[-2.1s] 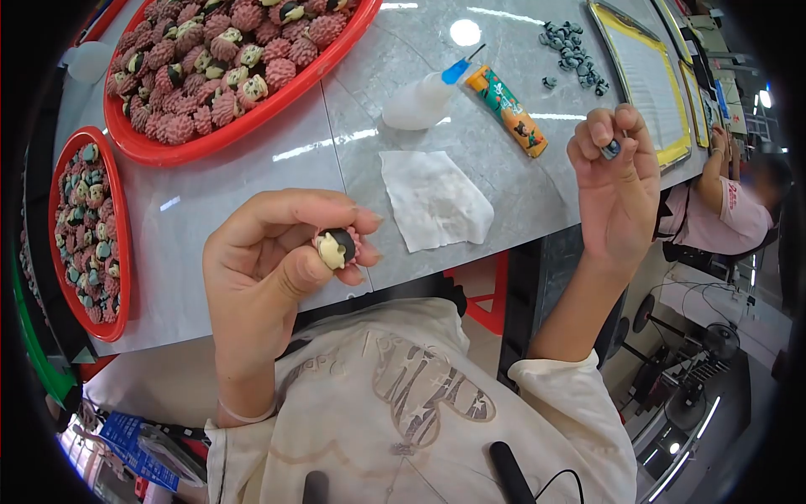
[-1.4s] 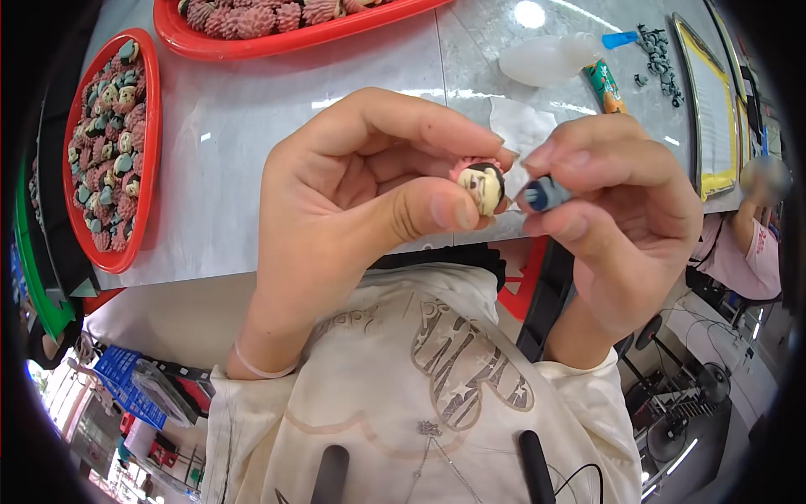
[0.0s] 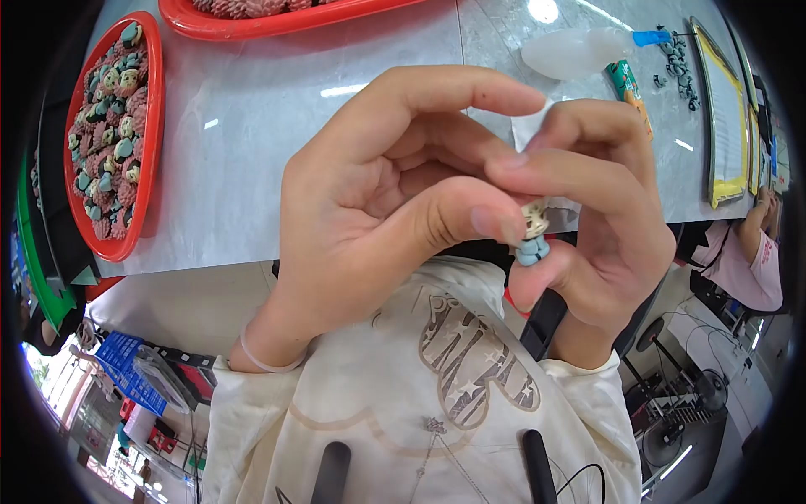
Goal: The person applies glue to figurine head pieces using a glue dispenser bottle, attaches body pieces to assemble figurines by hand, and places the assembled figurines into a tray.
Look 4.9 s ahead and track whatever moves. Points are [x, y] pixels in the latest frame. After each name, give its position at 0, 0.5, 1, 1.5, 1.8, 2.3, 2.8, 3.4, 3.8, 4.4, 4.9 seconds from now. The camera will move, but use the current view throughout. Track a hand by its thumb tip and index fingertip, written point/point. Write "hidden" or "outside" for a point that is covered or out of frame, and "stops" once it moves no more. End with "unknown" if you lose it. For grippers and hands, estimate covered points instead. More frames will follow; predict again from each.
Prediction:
white glue bottle with blue needle tip: [577, 52] [577, 52] [577, 52] [577, 52] [585, 36] [721, 188] [690, 184] [696, 130] [613, 76] [602, 75] [602, 75]
pink-haired figurine head: [531, 217] [564, 180] [79, 93] hidden hidden hidden hidden hidden hidden hidden hidden
blue-grey figurine body: [531, 249] [554, 216] hidden hidden hidden hidden hidden hidden hidden hidden hidden
pink-haired figurine head: hidden hidden hidden hidden hidden [464, 137] [482, 144] [494, 149] [522, 158] [522, 167] [519, 164]
blue-grey figurine body: hidden hidden hidden hidden hidden hidden hidden hidden hidden [721, 108] [581, 178]
left hand: [540, 220]/[505, 93] [501, 147]/[504, 113] [83, 103]/[83, 67] outside [474, 203]/[486, 105] [454, 160]/[463, 79] [472, 141]/[487, 96] [489, 144]/[493, 102] [521, 152]/[501, 118] [526, 163]/[507, 124] [536, 181]/[502, 106]
right hand: [522, 321]/[526, 159] [514, 264]/[583, 139] [647, 310]/[704, 163] [696, 180]/[700, 126] [591, 82]/[606, 28] [734, 227]/[719, 124] [731, 223]/[707, 126] [710, 174]/[708, 109] [603, 107]/[629, 61] [721, 115]/[725, 102] [591, 206]/[605, 148]

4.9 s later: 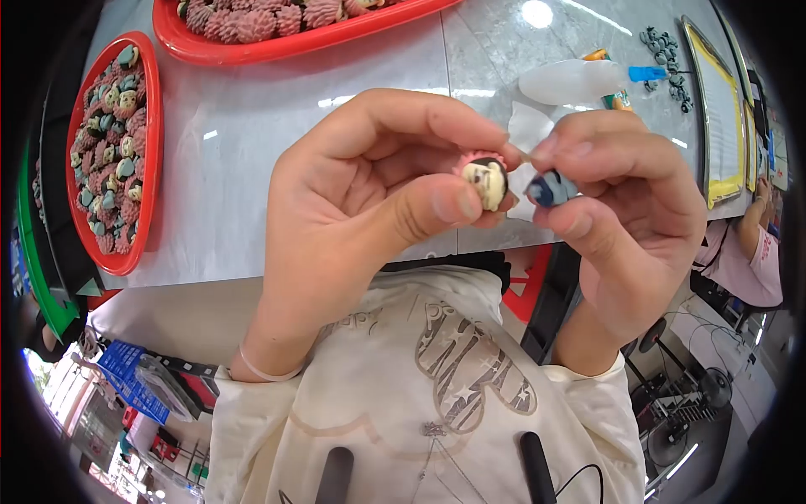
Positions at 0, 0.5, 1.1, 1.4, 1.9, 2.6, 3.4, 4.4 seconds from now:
white glue bottle with blue needle tip: [574, 82] [574, 82] [574, 82] [574, 82] [611, 78] [663, 154] [670, 208] [575, 76]
pink-haired figurine head: [482, 180] [485, 194] [64, 105] hidden hidden hidden hidden hidden
blue-grey figurine body: [552, 189] [519, 199] hidden hidden hidden hidden hidden hidden
pink-haired figurine head: hidden hidden hidden hidden [413, 144] [446, 149] [462, 157] [493, 163]
left hand: [489, 200]/[470, 120] [483, 224]/[467, 155] unknown
right hand: [562, 217]/[577, 156] [520, 221]/[547, 194] [721, 261]/[704, 168] [715, 184]/[692, 137] [620, 101]/[604, 41] [716, 201]/[672, 105] [721, 228]/[720, 145] [668, 51]/[668, 38]

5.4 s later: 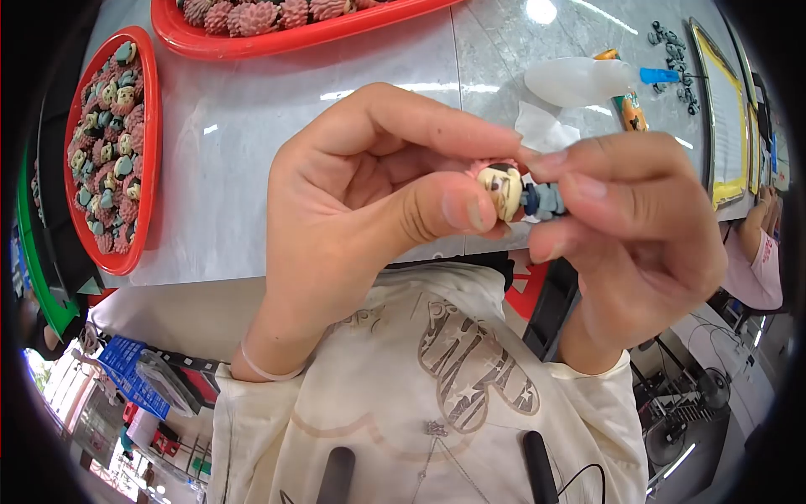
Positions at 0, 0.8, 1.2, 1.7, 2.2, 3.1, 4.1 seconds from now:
white glue bottle with blue needle tip: [582, 81] [582, 81] [582, 81] [713, 149] [661, 151] [645, 84] [592, 69]
pink-haired figurine head: hidden hidden hidden [476, 140] [441, 142] [520, 157] [511, 167]
right hand: [521, 257]/[584, 184] [735, 245]/[727, 163] [692, 129]/[692, 102] [713, 196]/[681, 99] [712, 202]/[672, 93] [628, 105]/[674, 74] [724, 219]/[724, 164]

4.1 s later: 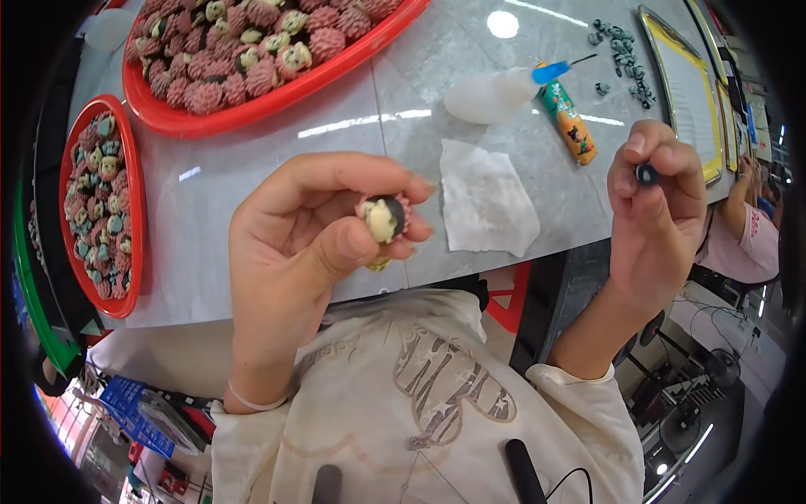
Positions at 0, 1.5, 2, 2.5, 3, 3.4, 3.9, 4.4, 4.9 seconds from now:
white glue bottle with blue needle tip: [491, 94] [491, 94] [491, 94] [481, 94] [592, 202] [582, 184] [593, 232] [550, 115] [528, 94]
pink-haired figurine head: [384, 217] [183, 202] hidden hidden hidden hidden hidden hidden hidden
blue-grey figurine body: [646, 174] [208, 207] hidden hidden hidden hidden hidden hidden hidden
pink-haired figurine head: hidden hidden hidden [207, 194] [361, 215] [373, 221] [379, 225] [388, 218] [403, 224]
left hand: [365, 234]/[385, 173] [212, 232]/[191, 157] outside [159, 199]/[226, 123] [325, 225]/[366, 163] [335, 230]/[377, 170] [348, 229]/[386, 178] [362, 215]/[386, 178] [380, 224]/[392, 188]
right hand: [659, 215]/[655, 155] [416, 273]/[404, 227] [621, 184]/[605, 148] [485, 117]/[488, 58] [599, 270]/[610, 134] [638, 223]/[590, 107] [617, 285]/[626, 177] [547, 150]/[589, 93] [520, 125]/[545, 76]

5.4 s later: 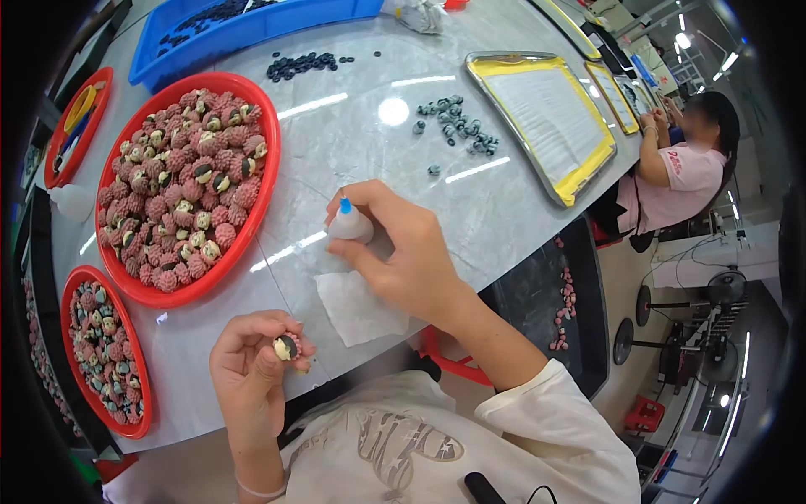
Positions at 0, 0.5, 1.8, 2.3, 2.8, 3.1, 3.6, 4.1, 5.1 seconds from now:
white glue bottle with blue needle tip: [350, 224] [353, 233] [353, 233] [353, 233] [353, 233] [353, 233] [353, 233] [351, 231] [378, 291]
pink-haired figurine head: [287, 345] [291, 350] [283, 352] [282, 354] [285, 355] [251, 364] hidden hidden hidden
blue-grey figurine body: hidden [479, 148] [354, 345] [309, 349] [299, 353] [263, 366] hidden hidden hidden
pink-haired figurine head: hidden hidden hidden hidden hidden hidden hidden [152, 332] [273, 347]
left hand: [268, 350]/[277, 330] [272, 354]/[281, 333] [271, 360]/[278, 321] [270, 366]/[279, 325] [288, 377]/[280, 342] [278, 396]/[251, 340] [133, 250]/[130, 237] [143, 336]/[145, 305] [256, 357]/[275, 314]
right hand: [350, 242]/[348, 210] [492, 159]/[496, 129] [364, 353]/[359, 321] [320, 358]/[314, 337] [302, 356]/[304, 346] [291, 385]/[280, 347] [388, 304]/[375, 268] [345, 240]/[344, 206] [403, 307]/[380, 246]

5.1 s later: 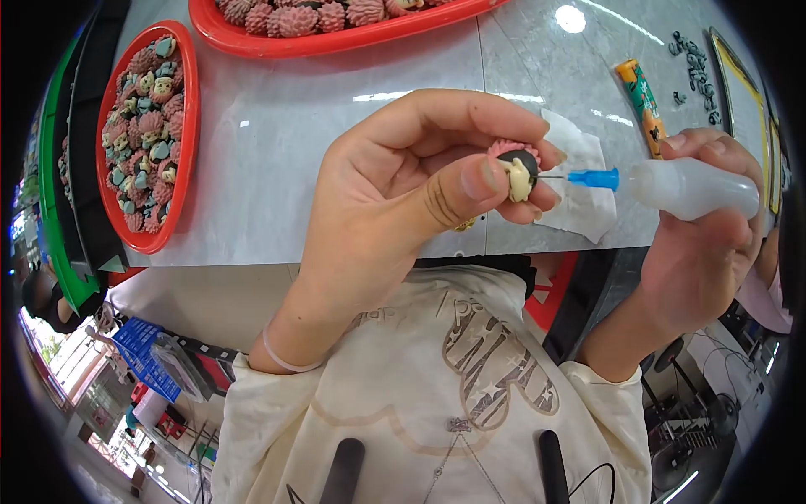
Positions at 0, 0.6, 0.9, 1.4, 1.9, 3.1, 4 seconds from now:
white glue bottle with blue needle tip: [689, 188] [691, 226] [714, 145] [652, 87] stops
pink-haired figurine head: [514, 170] [504, 167] [507, 165] [527, 175] [531, 180] [544, 206] hidden
blue-grey figurine body: hidden hidden hidden hidden [710, 108] [575, 215] hidden
left hand: [508, 173]/[517, 119] [497, 161]/[515, 122] [494, 158]/[511, 115] [521, 161]/[517, 136] [522, 172]/[524, 137] [546, 226]/[527, 167] outside
right hand: [734, 236]/[694, 135] [710, 289]/[721, 191] [710, 192]/[713, 128] [699, 121]/[714, 94] [717, 125]/[720, 112] [580, 224]/[606, 209] [734, 227]/[708, 158]

